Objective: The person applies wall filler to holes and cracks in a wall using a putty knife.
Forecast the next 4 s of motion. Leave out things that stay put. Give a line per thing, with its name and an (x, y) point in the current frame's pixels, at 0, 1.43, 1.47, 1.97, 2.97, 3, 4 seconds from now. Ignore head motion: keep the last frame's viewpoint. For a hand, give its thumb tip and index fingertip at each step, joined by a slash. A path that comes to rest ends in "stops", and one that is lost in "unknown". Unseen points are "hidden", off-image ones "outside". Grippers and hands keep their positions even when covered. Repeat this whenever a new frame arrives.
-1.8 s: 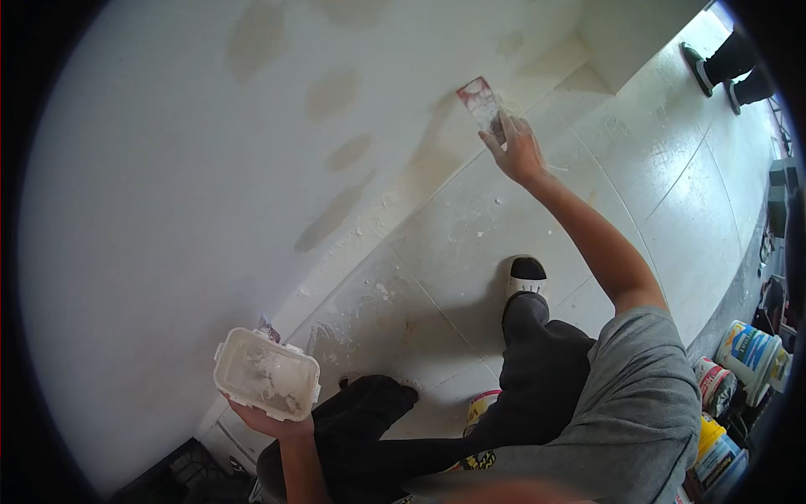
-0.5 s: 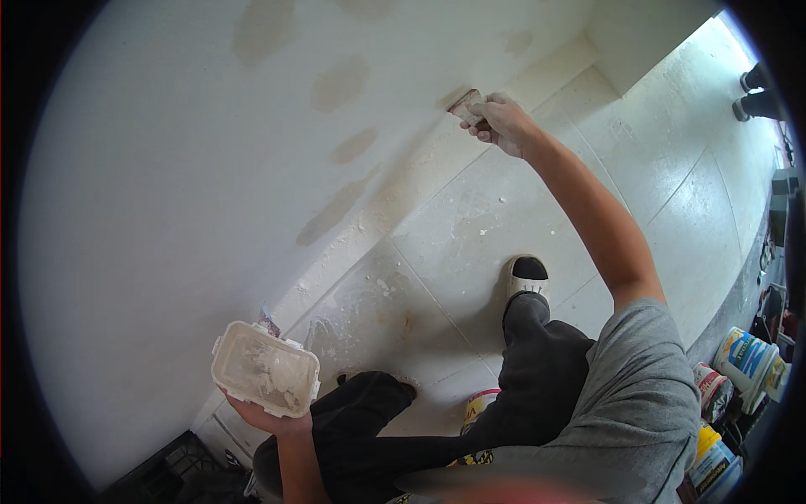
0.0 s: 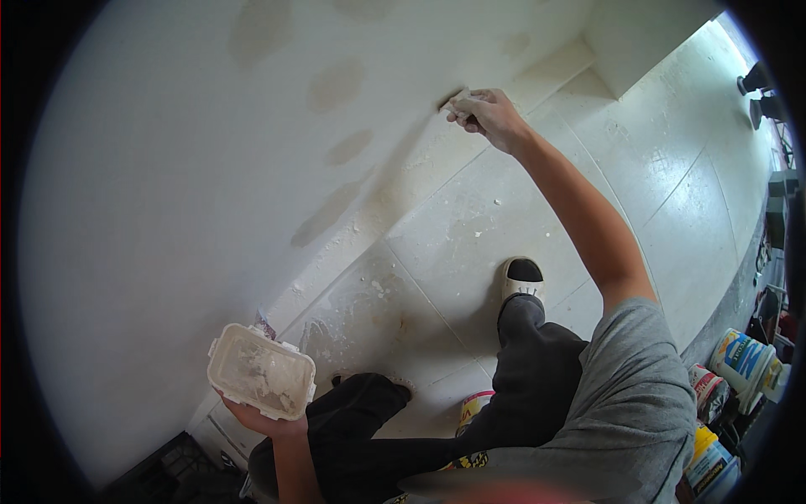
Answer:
red putty knife coated in filler: (460, 106) (468, 111) (465, 110) (464, 119) (466, 113) (467, 112) (500, 96)
right hand: (452, 101)/(452, 109) (469, 127)/(465, 127) (466, 128)/(462, 128) (461, 125)/(460, 131) (469, 119)/(466, 125) (470, 122)/(467, 128) (500, 108)/(489, 115)

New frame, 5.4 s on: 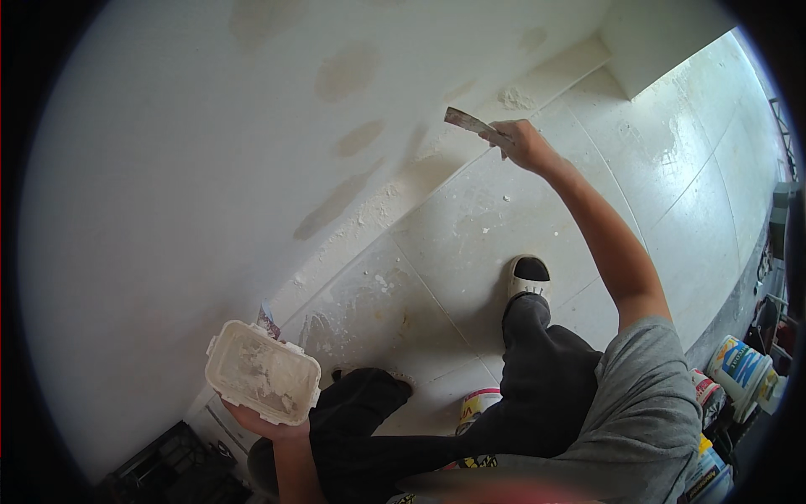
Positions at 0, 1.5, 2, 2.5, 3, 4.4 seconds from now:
red putty knife coated in filler: (474, 125) (471, 110) (471, 107) (472, 105) (493, 104) (479, 113)
left hand: (224, 396)/(228, 348) (218, 383)/(223, 339) stops
right hand: (484, 134)/(494, 144) (474, 111)/(480, 142) (474, 109)/(478, 138) (482, 103)/(473, 131) (501, 105)/(494, 121) (487, 116)/(483, 135)

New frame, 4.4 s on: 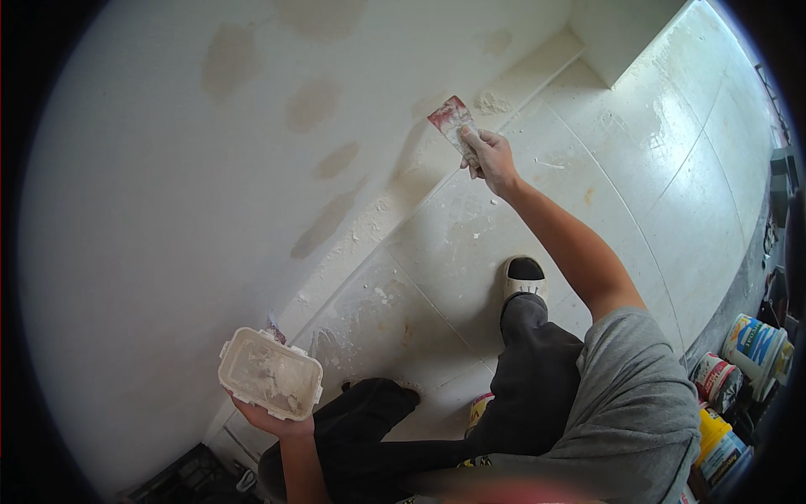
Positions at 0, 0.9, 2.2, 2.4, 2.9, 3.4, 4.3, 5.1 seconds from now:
red putty knife coated in filler: (456, 126) (435, 121) (456, 135) (441, 114) (456, 120) (445, 147) (433, 122) (418, 138)
right hand: (463, 128)/(462, 146) (437, 116)/(437, 142) (453, 137)/(456, 159) (443, 121)/(444, 144) (459, 121)/(461, 147) (446, 147)/(451, 173) (437, 118)/(437, 148) (426, 140)/(434, 166)

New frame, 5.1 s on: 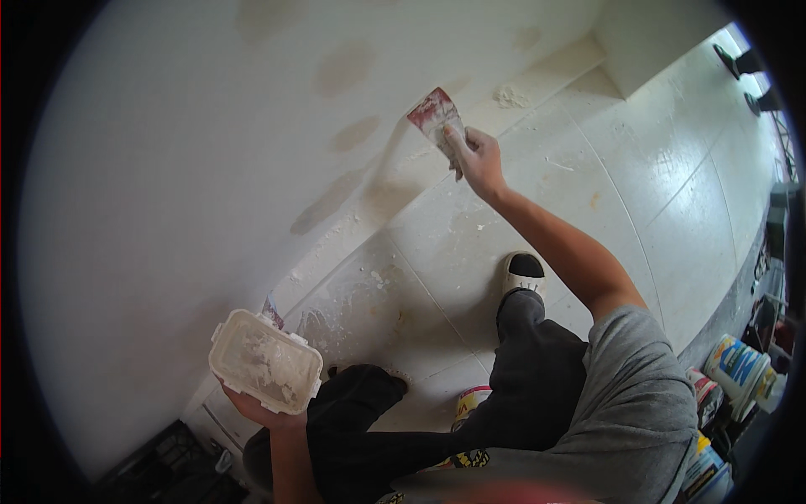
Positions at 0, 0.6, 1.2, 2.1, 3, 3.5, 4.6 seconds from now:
red putty knife coated in filler: (441, 123) (298, 320) (229, 395) (234, 376) (443, 160) (491, 132) (489, 117)
white plastic tub of wall filler: (266, 362) (236, 381) (232, 392) (243, 372) (246, 373) (244, 379) (240, 387)
putty knife with shiny steel blade: (272, 312) (204, 333) (192, 360) (206, 333) (250, 325) (248, 323) (245, 337)
left hand: (219, 373)/(226, 329) (201, 405)/(198, 358) (202, 424)/(194, 370) (205, 406)/(205, 350) (218, 391)/(219, 356) (227, 408)/(225, 353) (225, 405)/(233, 361)
right hand: (449, 127)/(453, 154) (335, 305)/(297, 323) (241, 392)/(238, 383) (249, 358)/(235, 355) (485, 158)/(460, 144) (513, 140)/(499, 123) (510, 118)/(497, 106)

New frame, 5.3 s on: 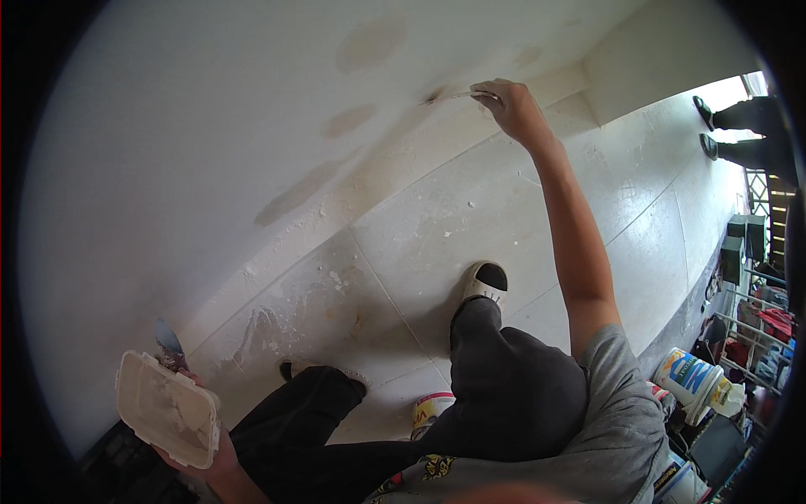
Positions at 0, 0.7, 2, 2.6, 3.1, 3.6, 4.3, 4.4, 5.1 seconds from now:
red putty knife coated in filler: (458, 93) (461, 121) (471, 120) (465, 103) (468, 113) (447, 132) (468, 123) (467, 109) (360, 232)
right hand: (479, 95)/(475, 87) (472, 127)/(476, 118) (472, 136)/(479, 146) (474, 112)/(484, 125) (467, 131)/(463, 150) (450, 156)/(459, 169) (457, 148)/(462, 153) (460, 132)/(464, 138) (379, 250)/(388, 247)

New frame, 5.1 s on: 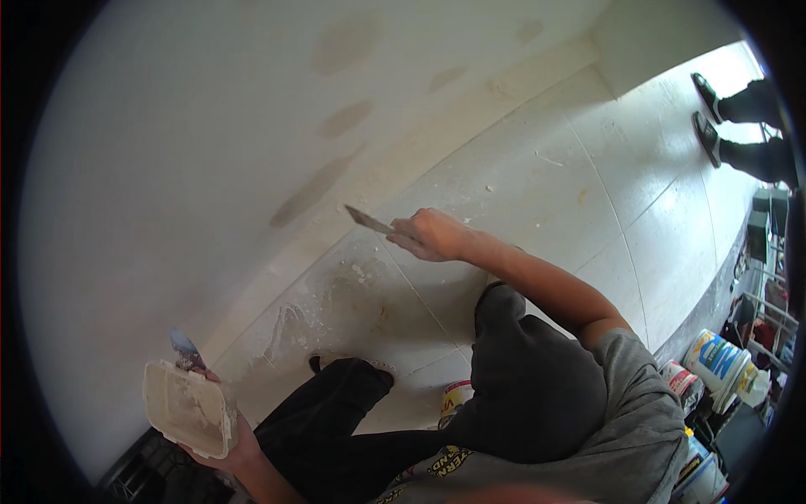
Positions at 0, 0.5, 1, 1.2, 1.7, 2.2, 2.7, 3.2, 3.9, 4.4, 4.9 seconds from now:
red putty knife coated in filler: (374, 224) (348, 220) (63, 347) (290, 200) (376, 155) (380, 148) (353, 157) (347, 155) (360, 165) (355, 168) (386, 167)
white plastic tub of wall filler: (189, 409) (192, 400) (170, 422) (173, 414) (187, 414) (188, 417) (190, 414) (190, 414) (194, 419) stops
putty knife with shiny steel blade: (186, 352) (168, 363) (150, 375) (143, 380) (173, 370) (187, 365) (192, 367) (191, 365) (191, 371) stops
left hand: (175, 432)/(170, 376) (166, 435)/(159, 387) (154, 453)/(137, 407) (158, 454)/(145, 408) (168, 439)/(156, 399) (167, 437)/(164, 392) (168, 434)/(167, 388) (170, 434)/(167, 390) (167, 433)/(161, 389) (166, 440)/(164, 396) (169, 439)/(165, 397)
right hand: (394, 240)/(404, 237) (376, 238)/(413, 229) (68, 381)/(80, 350) (305, 211)/(324, 220) (383, 180)/(379, 168) (385, 184)/(389, 164) (346, 193)/(358, 161) (334, 194)/(343, 156) (359, 195)/(372, 164) (358, 196)/(358, 177) (385, 176)/(385, 193)

